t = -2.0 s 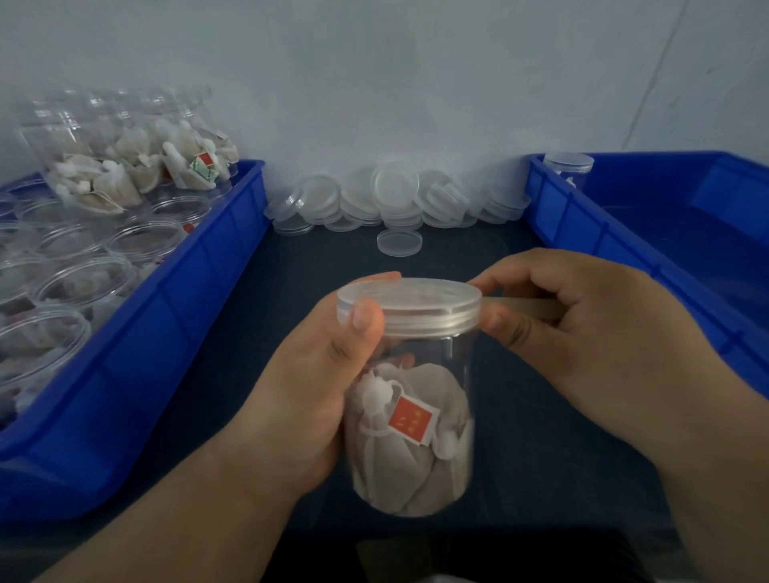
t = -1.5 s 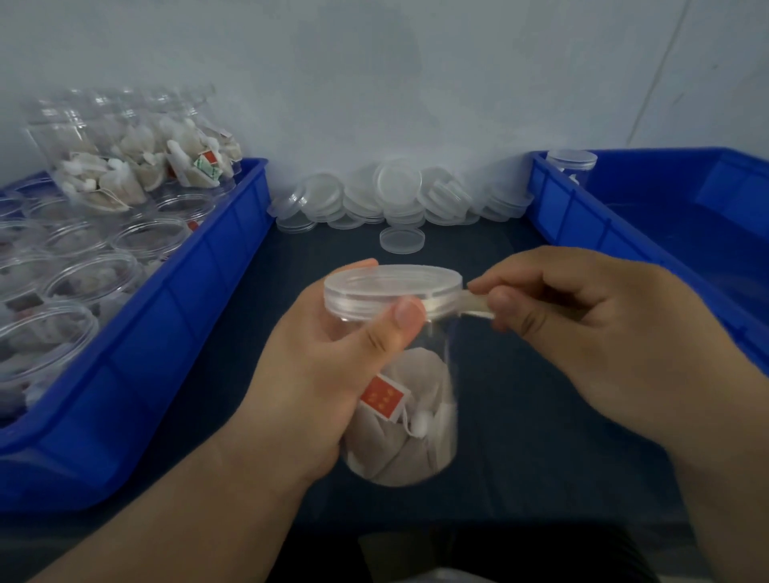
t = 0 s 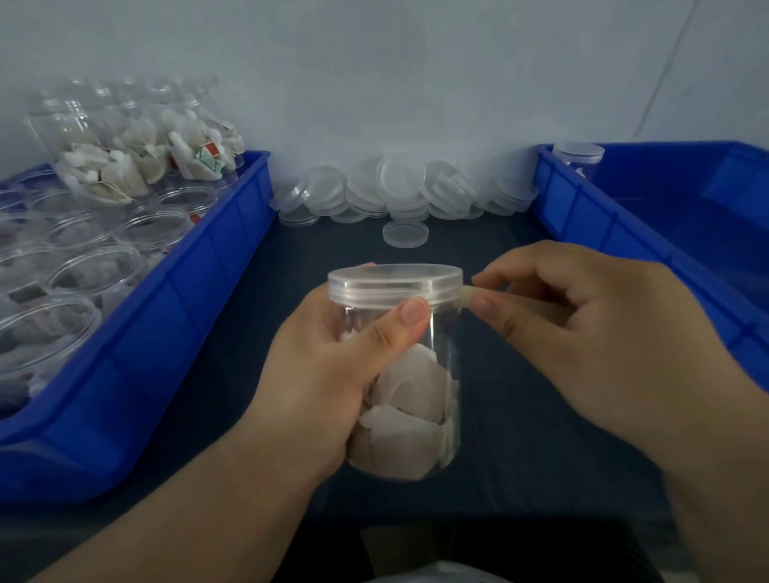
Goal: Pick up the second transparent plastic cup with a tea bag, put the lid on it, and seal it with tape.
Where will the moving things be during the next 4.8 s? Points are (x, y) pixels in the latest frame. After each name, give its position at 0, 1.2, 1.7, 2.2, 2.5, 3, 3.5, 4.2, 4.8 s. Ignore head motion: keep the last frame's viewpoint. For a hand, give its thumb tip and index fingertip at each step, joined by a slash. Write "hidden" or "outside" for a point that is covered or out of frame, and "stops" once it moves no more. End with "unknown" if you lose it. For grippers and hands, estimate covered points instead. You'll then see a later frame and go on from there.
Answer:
clear lidded cup of tea bags with label: (399, 373) (411, 368) (431, 382) (442, 348) (409, 380) (427, 403) (430, 386) (417, 386) (435, 388)
roll of clear tape: (531, 307) (552, 288) (559, 281) (556, 276) (532, 307) (570, 287) (572, 286) (570, 283) (558, 314)
left hand: (438, 319)/(422, 268) (418, 318)/(418, 264) (423, 320)/(438, 272) (432, 284)/(458, 240) (433, 327)/(411, 274) (385, 313)/(414, 315) (401, 300)/(440, 286) (407, 297)/(396, 273) (435, 334)/(448, 274)
right hand: (472, 297)/(467, 293) (538, 267)/(504, 253) (512, 270)/(477, 255) (505, 265)/(493, 251) (490, 291)/(454, 277) (511, 273)/(492, 247) (505, 277)/(496, 276) (514, 279)/(506, 279) (489, 266)/(470, 273)

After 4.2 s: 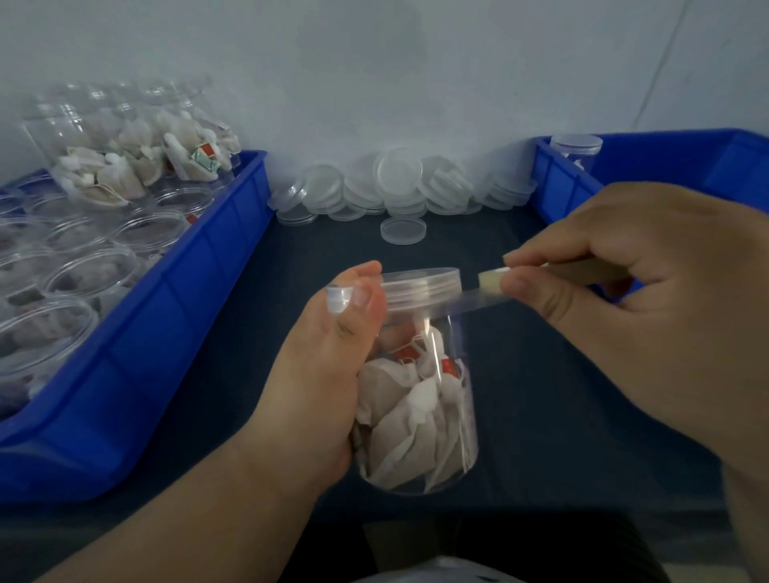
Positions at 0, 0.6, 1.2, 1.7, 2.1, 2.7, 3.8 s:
clear lidded cup of tea bags with label: (408, 381) (423, 383) (410, 397) (417, 386) (408, 382) (398, 380) (380, 321)
roll of clear tape: (559, 274) (544, 306) (530, 338) (540, 317) (526, 308) (540, 287) (494, 338)
left hand: (393, 292)/(388, 269) (417, 328)/(438, 268) (425, 340)/(396, 276) (438, 346)/(404, 271) (460, 356)/(356, 215) (435, 321)/(384, 246) (364, 234)/(378, 239)
right hand: (501, 272)/(495, 272) (477, 259)/(461, 267) (515, 312)/(467, 269) (487, 316)/(454, 316) (473, 311)/(473, 313) (467, 300)/(461, 312) (454, 361)/(453, 285)

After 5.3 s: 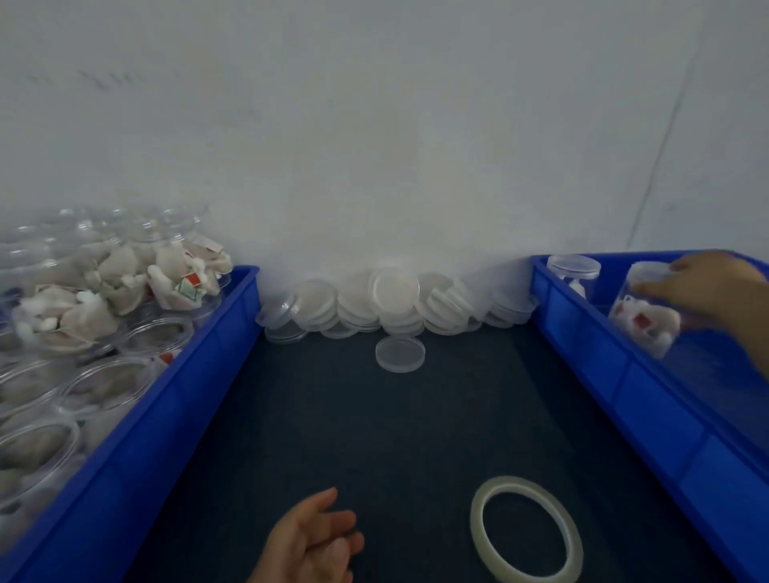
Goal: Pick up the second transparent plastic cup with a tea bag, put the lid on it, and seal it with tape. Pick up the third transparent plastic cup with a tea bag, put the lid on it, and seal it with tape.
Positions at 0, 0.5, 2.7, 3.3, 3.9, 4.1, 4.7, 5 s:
clear lidded cup of tea bags with label: (646, 309) (598, 298) stops
clear plastic cup of tea bags: (173, 269) (173, 269) (411, 482) (371, 465) (381, 470) (385, 472) (402, 487) (403, 484)
round translucent plastic lid: (400, 353) (400, 353) (400, 353) (400, 353) (397, 329) (460, 303) (400, 448) (399, 451)
left hand: (329, 532)/(326, 498) (327, 550)/(343, 526) (379, 560)/(362, 541) outside/(383, 439) unknown
right hand: (630, 286)/(675, 283) (592, 284)/(619, 266) (439, 548)/(450, 532) (408, 349)/(416, 305) (404, 346)/(417, 345) (481, 308)/(496, 269) (415, 439)/(403, 425) (367, 510)/(381, 438)

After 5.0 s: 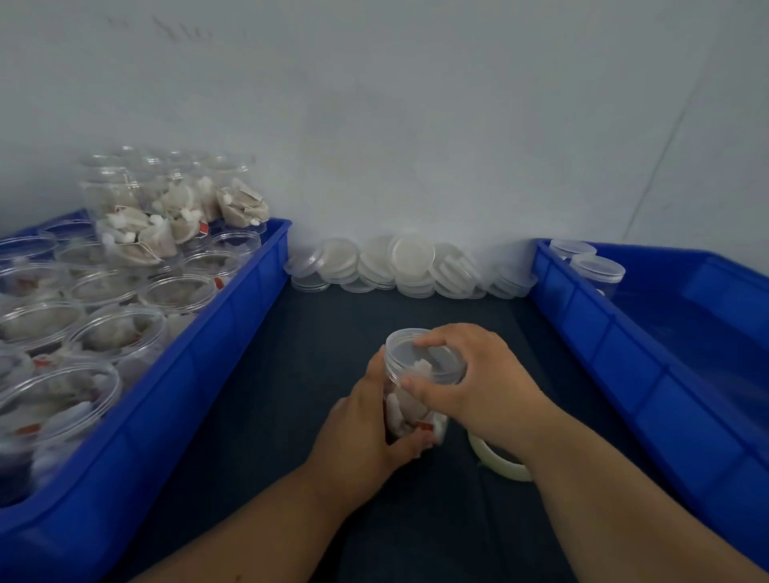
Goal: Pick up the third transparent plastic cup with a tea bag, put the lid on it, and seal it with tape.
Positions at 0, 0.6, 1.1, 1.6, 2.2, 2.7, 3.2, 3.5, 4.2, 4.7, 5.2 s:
roll of clear tape: (509, 442) (509, 442) (509, 442) (509, 442) (509, 442) (509, 442) (509, 442) (509, 442) (509, 442) (546, 385) (485, 437)
clear plastic cup of tea bags: (419, 389) (422, 392) (424, 394) (421, 394) (425, 396) (425, 394) (425, 394) (424, 395) (427, 398) (434, 400) (434, 400)
round translucent plastic lid: (424, 355) (427, 355) (429, 358) (426, 359) (431, 359) (429, 360) (428, 361) (430, 363) (430, 366) (438, 367) (438, 367)
left hand: (437, 437)/(405, 346) (436, 440)/(382, 336) (436, 443)/(384, 336) (443, 444)/(396, 334) (433, 446)/(389, 338) (441, 451)/(396, 335) (444, 449)/(409, 339) (437, 448)/(412, 347) (450, 456)/(420, 354) (451, 426)/(432, 331) (442, 437)/(443, 422)
right hand: (402, 383)/(411, 344) (410, 400)/(406, 348) (433, 397)/(413, 367) (394, 394)/(410, 342) (423, 401)/(400, 360) (404, 396)/(403, 338) (402, 396)/(415, 337) (410, 414)/(394, 341) (488, 384)/(488, 364) (523, 411)/(540, 422) (477, 505)/(482, 487)

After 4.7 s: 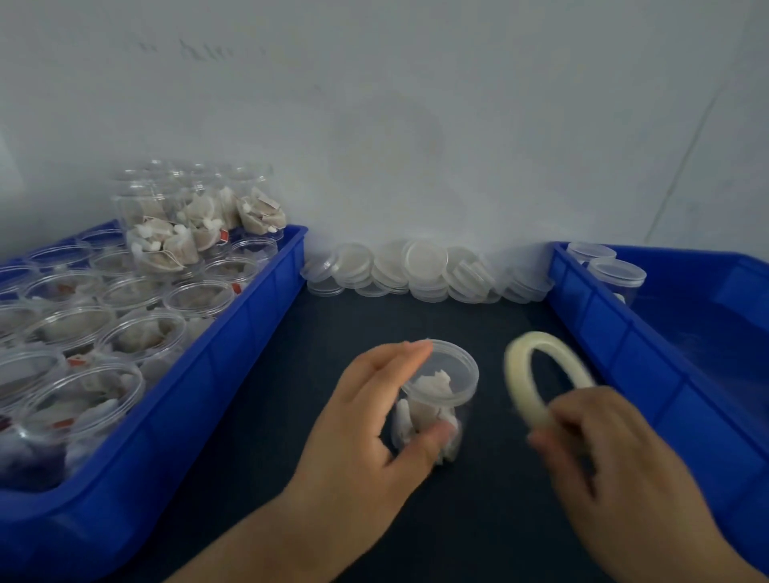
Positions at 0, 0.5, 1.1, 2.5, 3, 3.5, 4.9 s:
roll of clear tape: (554, 392) (493, 443) (498, 439) hidden hidden (509, 575) (545, 395)
clear plastic cup of tea bags: (433, 404) (433, 404) (433, 404) (433, 404) (433, 404) (433, 404) (443, 462)
left hand: (449, 431)/(432, 337) (441, 442)/(443, 427) (468, 469)/(458, 414) (480, 518)/(489, 508) (507, 567)/(528, 544) (496, 536)/(523, 504) (510, 466)/(444, 364)
right hand: (524, 418)/(541, 430) (475, 510)/(483, 492) (476, 500)/(484, 482) (485, 524)/(469, 521) outside/(441, 552) (502, 543)/(459, 547) (503, 415)/(504, 410)

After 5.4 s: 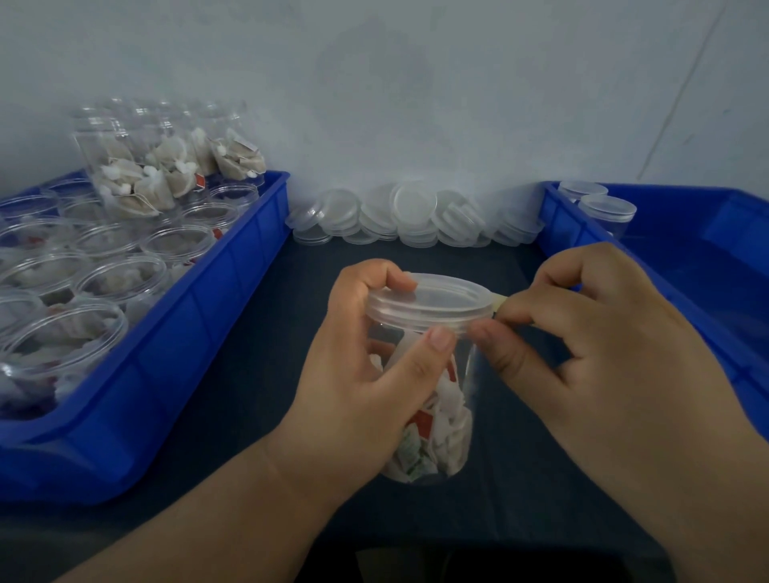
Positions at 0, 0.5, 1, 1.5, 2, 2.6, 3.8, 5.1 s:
roll of clear tape: (535, 320) (544, 321) (579, 333) (570, 341) (565, 347) (587, 332) (584, 335) (585, 339)
clear plastic cup of tea bags: (427, 379) (422, 390) (432, 418) (438, 424) (438, 423) (445, 425) (447, 430) (453, 432)
round translucent plastic lid: (429, 301) (422, 300) (434, 316) (442, 323) (442, 327) (438, 318) (438, 319) (445, 321)
left hand: (455, 335)/(427, 283) (450, 328)/(415, 287) (441, 332)/(432, 313) (464, 366)/(420, 293) (484, 380)/(440, 299) (446, 340)/(434, 292) (429, 306)/(475, 338) (429, 319)/(474, 330)
right hand: (481, 324)/(482, 335) (489, 324)/(475, 325) (529, 320)/(509, 275) (518, 309)/(496, 282) (506, 331)/(494, 289) (535, 321)/(521, 269) (536, 331)/(518, 276) (548, 331)/(526, 273)

